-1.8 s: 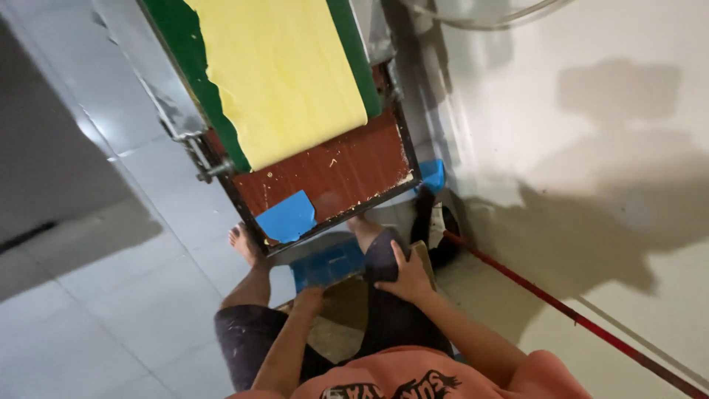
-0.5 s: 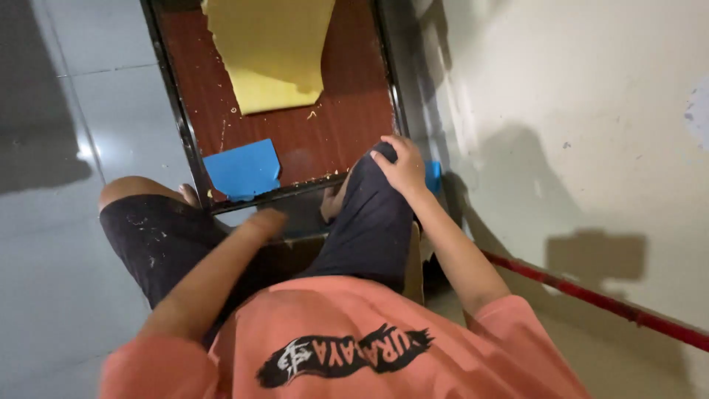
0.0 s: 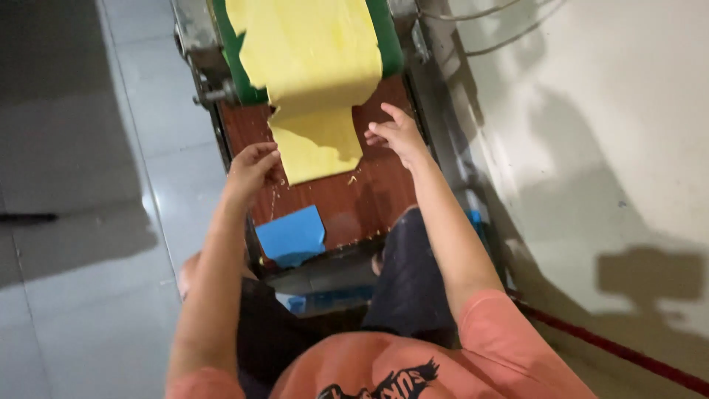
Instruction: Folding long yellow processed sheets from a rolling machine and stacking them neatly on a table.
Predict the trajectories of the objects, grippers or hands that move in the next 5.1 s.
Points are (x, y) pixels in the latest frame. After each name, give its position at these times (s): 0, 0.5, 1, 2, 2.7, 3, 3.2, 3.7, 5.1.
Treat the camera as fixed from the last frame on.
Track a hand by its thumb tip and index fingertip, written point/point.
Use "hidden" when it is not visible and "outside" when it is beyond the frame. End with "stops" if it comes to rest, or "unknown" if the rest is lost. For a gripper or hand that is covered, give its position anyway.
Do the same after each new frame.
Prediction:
long yellow dough sheet: (310, 78) (314, 85) (314, 101) (323, 116) (324, 109) (324, 107) (324, 108) (326, 114) (327, 118)
left hand: (277, 153)/(273, 146) (281, 119)/(273, 104) (299, 129)/(286, 126) (294, 147)/(285, 147) (282, 141)/(274, 139) (295, 117)/(280, 107) (298, 111)/(290, 118) (300, 148)/(288, 153) (304, 169)/(275, 151)
right hand: (371, 127)/(385, 106) (359, 112)/(372, 95) (362, 106)/(366, 94) (354, 136)/(357, 128) (356, 116)/(364, 104) (365, 112)/(372, 96) (364, 113)/(371, 101) (352, 129)/(361, 116) (361, 153)/(369, 129)

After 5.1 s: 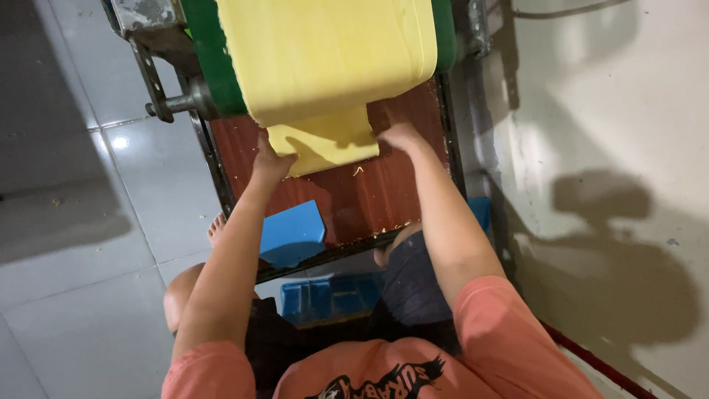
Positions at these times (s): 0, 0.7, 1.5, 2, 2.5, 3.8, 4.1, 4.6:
left hand: (301, 156)/(264, 130) (294, 119)/(292, 111) (297, 135)/(289, 137) (299, 156)/(281, 159) (299, 166)/(270, 156) (303, 134)/(284, 149) (312, 143)/(299, 144) (312, 167)/(295, 168)
right hand: (370, 140)/(382, 107) (396, 97)/(400, 82) (370, 122)/(376, 113) (358, 143)/(370, 135) (363, 155)/(375, 143) (374, 122)/(380, 102) (364, 126)/(372, 111) (356, 144)/(370, 141)

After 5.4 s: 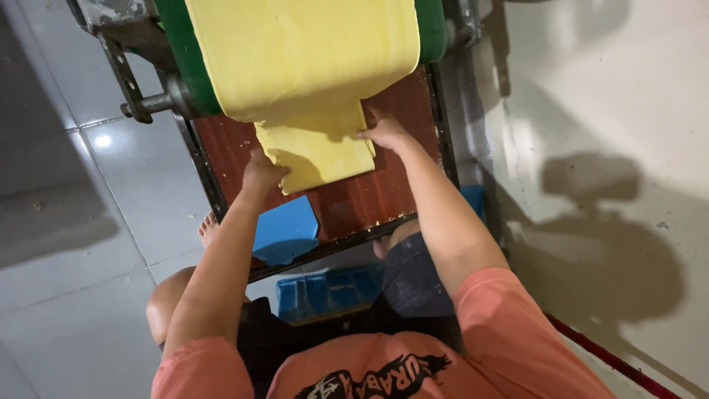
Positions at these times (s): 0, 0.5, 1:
left hand: (292, 171)/(257, 156) (276, 113)/(264, 92) (276, 119)/(275, 110)
right hand: (352, 137)/(367, 106) (372, 91)/(376, 70) (370, 98)/(372, 78)

